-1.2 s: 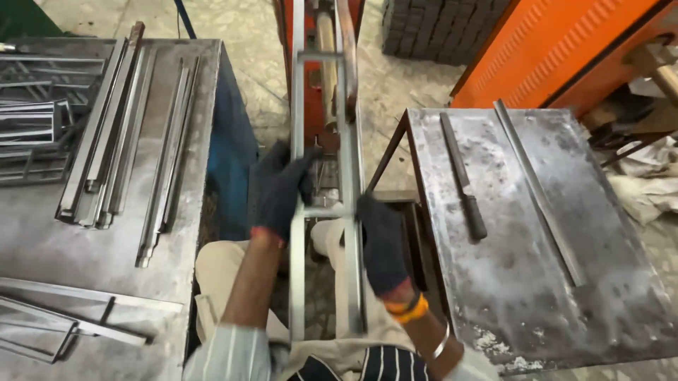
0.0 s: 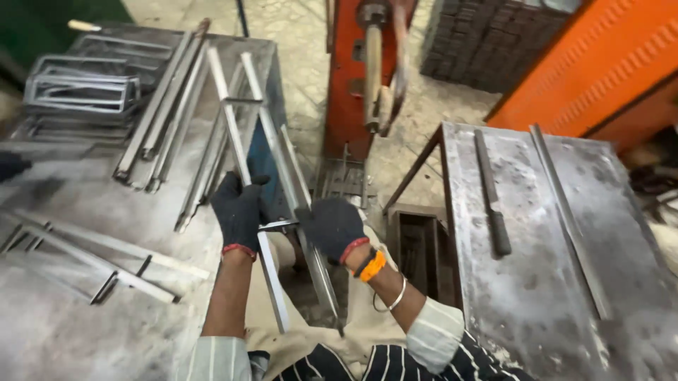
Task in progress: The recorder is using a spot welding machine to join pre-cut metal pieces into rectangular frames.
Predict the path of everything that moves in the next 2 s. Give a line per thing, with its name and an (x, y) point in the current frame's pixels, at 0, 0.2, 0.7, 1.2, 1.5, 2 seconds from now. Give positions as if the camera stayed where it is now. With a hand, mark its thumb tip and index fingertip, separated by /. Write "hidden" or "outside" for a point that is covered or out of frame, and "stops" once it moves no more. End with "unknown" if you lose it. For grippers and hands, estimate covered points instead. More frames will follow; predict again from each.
ladder-shaped welded metal frame: (262, 180) (137, 214) (33, 350) (12, 309) stops
flat metal plate with thin rod: (305, 206) (255, 247) (234, 223) (313, 206) (322, 214) (306, 222)
left hand: (256, 186)/(259, 177) (165, 217)/(159, 216) (30, 354)/(8, 374) (209, 195)/(199, 192) (201, 190)/(187, 192) (209, 193)/(198, 189)
right hand: (299, 212)/(317, 222) (272, 260)/(291, 267) (250, 249)/(238, 245) (309, 216)/(308, 200) (317, 224)/(319, 217) (306, 230)/(305, 220)

